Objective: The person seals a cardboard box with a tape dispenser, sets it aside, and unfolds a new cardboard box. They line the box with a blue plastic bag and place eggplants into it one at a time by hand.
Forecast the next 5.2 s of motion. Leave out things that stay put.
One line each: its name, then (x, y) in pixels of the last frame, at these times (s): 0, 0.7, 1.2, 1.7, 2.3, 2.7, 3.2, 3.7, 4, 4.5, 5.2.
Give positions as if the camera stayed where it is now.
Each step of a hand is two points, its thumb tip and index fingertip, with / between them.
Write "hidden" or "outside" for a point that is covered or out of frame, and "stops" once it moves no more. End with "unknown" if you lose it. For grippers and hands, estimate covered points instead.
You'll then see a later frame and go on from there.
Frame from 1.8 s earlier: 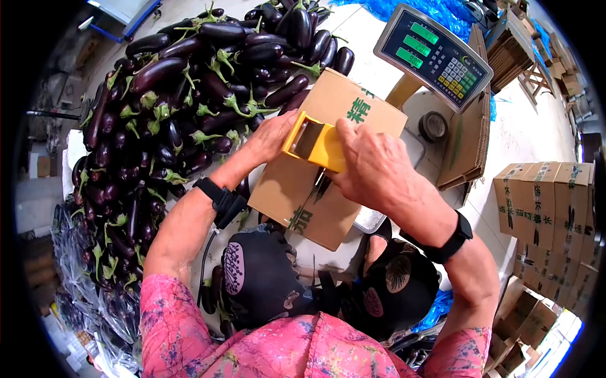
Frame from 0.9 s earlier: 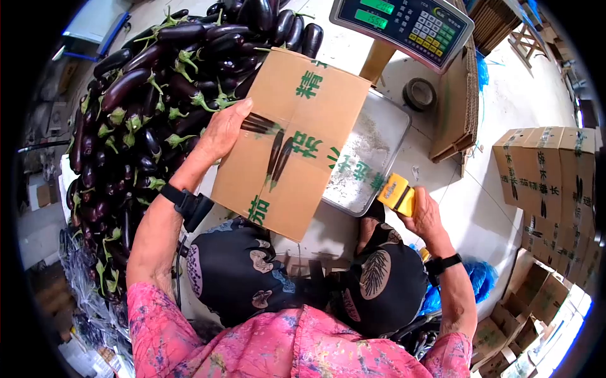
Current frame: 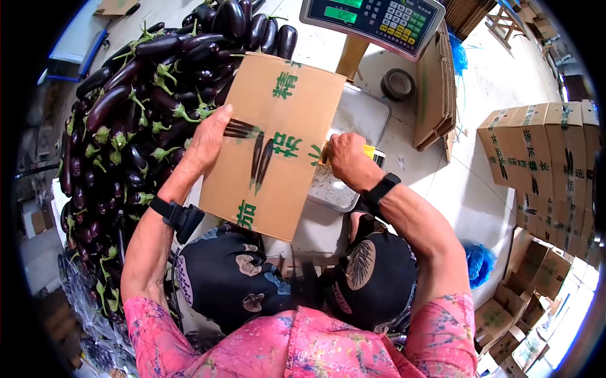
cardboard box with green print: (272, 145) (337, 158) (355, 177) (322, 177) (325, 157) (329, 153) (334, 164) stops
yellow tape dispenser: (365, 154) (428, 140) (377, 109) (329, 100) (411, 177) (398, 176) (322, 130) (293, 127) (287, 131) (271, 138) (282, 146)
left hand: (227, 108)/(234, 107) (348, 189)/(345, 112) (277, 151)/(275, 144) (246, 166)/(263, 172) (234, 100)/(242, 88) (257, 104)/(249, 85) (229, 117)/(281, 136) (222, 115)/(252, 137) (245, 137)/(255, 150) (198, 128)/(212, 139) (191, 138)/(199, 153)
right hand: (343, 159)/(339, 150) (427, 151)/(434, 121) (368, 94)/(373, 106) (321, 85)/(324, 93) (420, 168)/(406, 161) (398, 168)/(397, 159) (301, 190)/(337, 121) (288, 174)/(306, 111) (286, 178)/(301, 118) (276, 184)/(288, 121) (288, 177)/(300, 134)

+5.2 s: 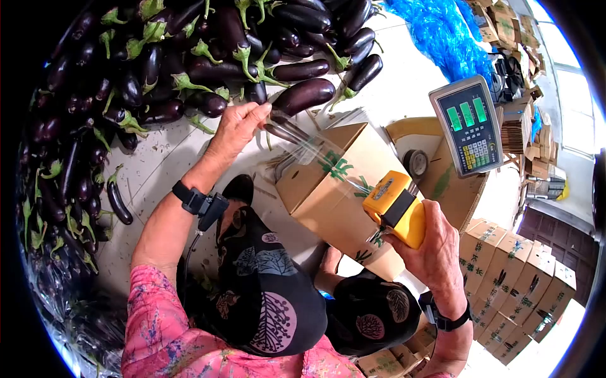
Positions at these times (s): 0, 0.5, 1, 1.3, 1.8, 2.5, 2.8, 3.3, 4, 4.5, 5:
cardboard box with green print: (341, 200) (341, 200) (341, 200) (347, 195) (345, 197) (343, 204) (358, 199) (372, 206) (377, 224) (382, 228) (374, 222)
yellow tape dispenser: (395, 210) (388, 208) (395, 211) (400, 212) (397, 212) (390, 204) (418, 228) (428, 259) (388, 258) (377, 257) (388, 253)
left hand: (269, 107)/(261, 127) (303, 155)/(302, 152) (300, 137)/(294, 138) (315, 135)/(317, 125) (304, 140)/(298, 140) (373, 148)/(369, 112) (382, 147)/(388, 119) (377, 146)/(386, 125) (385, 145)/(393, 126) (388, 146)/(396, 120) (384, 141)/(380, 115)
right hand: (388, 237)/(419, 215) (380, 231)/(410, 204) (383, 231)/(411, 203) (386, 230)/(413, 201) (386, 233)/(413, 203) (392, 231)/(419, 206) (419, 251)/(442, 232) (423, 273)/(442, 259) (381, 261)/(397, 252) (372, 266)/(385, 260) (372, 240)/(376, 232)

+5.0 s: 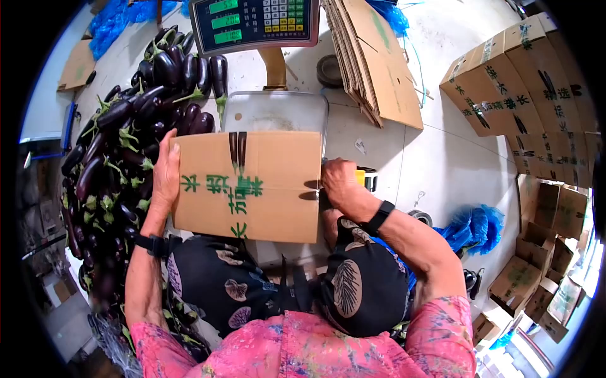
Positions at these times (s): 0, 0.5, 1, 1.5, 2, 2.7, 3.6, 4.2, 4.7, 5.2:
cardboard box with green print: (246, 185) (269, 184) (255, 187) (250, 192) (262, 189) (283, 181) (471, 151) (465, 141) stops
yellow tape dispenser: (364, 179) (389, 189) stops
folding cardboard box marked 5+: (383, 61) (383, 61) (383, 61) (383, 61) (383, 61) (383, 61) (383, 61) (388, 47) (384, 47) (395, 46)
left hand: (174, 145)/(172, 129) (174, 142)/(207, 137) (232, 157)/(224, 120) (287, 153)/(278, 118) (218, 167)/(214, 129) (198, 165)/(222, 167) (457, 154)/(445, 133) (384, 106)/(376, 112) (385, 110)/(373, 111) (401, 91)/(395, 88)
right hand: (332, 182)/(331, 170) (372, 146)/(360, 140) (280, 169)/(298, 123) (297, 145)/(302, 112) (303, 157)/(310, 123) (353, 176)/(333, 179) (488, 207)/(475, 204) (457, 162)/(439, 161) (458, 164)/(440, 161) (466, 159)/(457, 157)

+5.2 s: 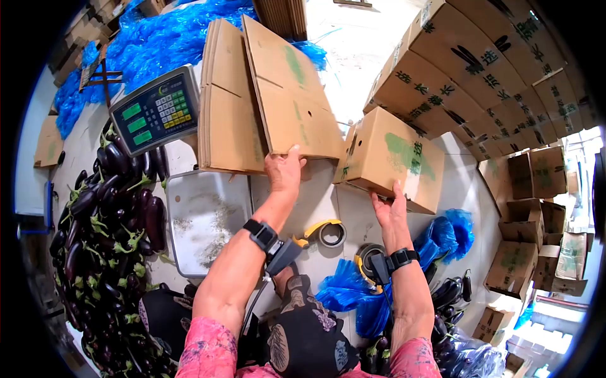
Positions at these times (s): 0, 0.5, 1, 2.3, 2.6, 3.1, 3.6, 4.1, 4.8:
cardboard box with green print: (390, 159) (394, 146) (375, 161) stops
folding cardboard box marked 5+: (292, 94) (293, 67) (208, 98) (176, 272) (176, 259) (184, 256) (182, 257) (186, 266) (188, 257)
left hand: (295, 143)/(291, 141) (231, 132)/(234, 118) (58, 258)/(60, 239) (67, 271)/(67, 240) (76, 262)/(76, 251) (114, 291)/(96, 243) (85, 312)/(77, 276) (99, 253)/(104, 237) (104, 249)/(108, 236)
right hand: (396, 180)/(390, 180) (378, 160)/(375, 158) (409, 149)/(410, 138) (141, 343)/(135, 318) (127, 317)/(131, 311) (118, 267)/(96, 263) (157, 263)/(129, 260) (147, 302)/(144, 265) (175, 277)/(162, 243)

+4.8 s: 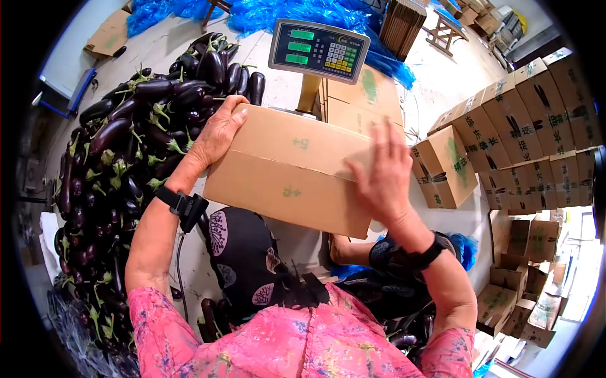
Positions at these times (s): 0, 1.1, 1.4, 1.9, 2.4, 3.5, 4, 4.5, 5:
yellow tape dispenser: (384, 209) (384, 209) (384, 209) (374, 205) (410, 176) (266, 126) (257, 133) (249, 135) (257, 138)
folding cardboard box marked 5+: (294, 170) (284, 167) (299, 169) (305, 174) (309, 171) (256, 171) (227, 152) stops
left hand: (245, 111)/(246, 106) (235, 107)/(244, 107) (239, 110)/(244, 109) (241, 108)/(247, 110) (244, 107)/(249, 109) (232, 112)/(237, 109) (211, 120)/(234, 129) (216, 122)/(228, 135) (163, 132)/(168, 138)
right hand: (348, 160)/(370, 127) (343, 143)/(373, 121) (370, 147)/(368, 130) (385, 205)/(383, 197) (406, 185)/(411, 174) (290, 167)/(294, 117) (286, 168)/(286, 123) (280, 170)/(280, 124) (293, 170)/(294, 122)

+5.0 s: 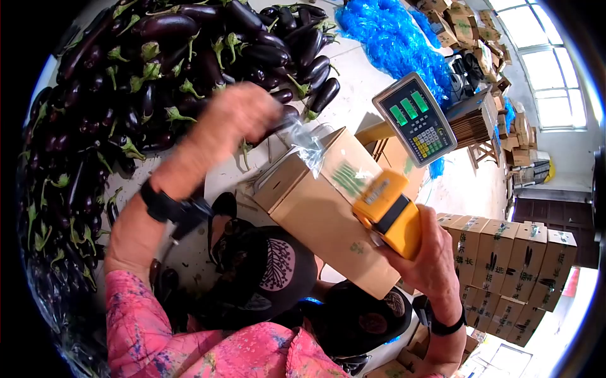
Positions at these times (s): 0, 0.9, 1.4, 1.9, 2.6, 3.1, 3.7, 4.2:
yellow tape dispenser: (390, 215) (429, 234) (431, 245) (435, 246) (434, 227) (400, 204) (391, 205) (385, 207)
folding cardboard box marked 5+: (327, 210) (327, 210) (327, 210) (327, 210) (359, 218) (344, 206) (335, 198) (330, 198)
left hand: (270, 99)/(270, 109) (386, 218)/(400, 180) (424, 241)/(420, 236) (395, 157)/(384, 156) (362, 137)/(358, 136) (309, 102)/(305, 107) (313, 115)/(310, 126) (302, 106)/(296, 115)
right hand: (383, 248)/(410, 212) (411, 254)/(443, 226) (415, 264)/(455, 236) (426, 265)/(460, 239) (411, 247)/(444, 219) (390, 232)/(417, 200) (384, 232)/(411, 199) (379, 233)/(406, 200)

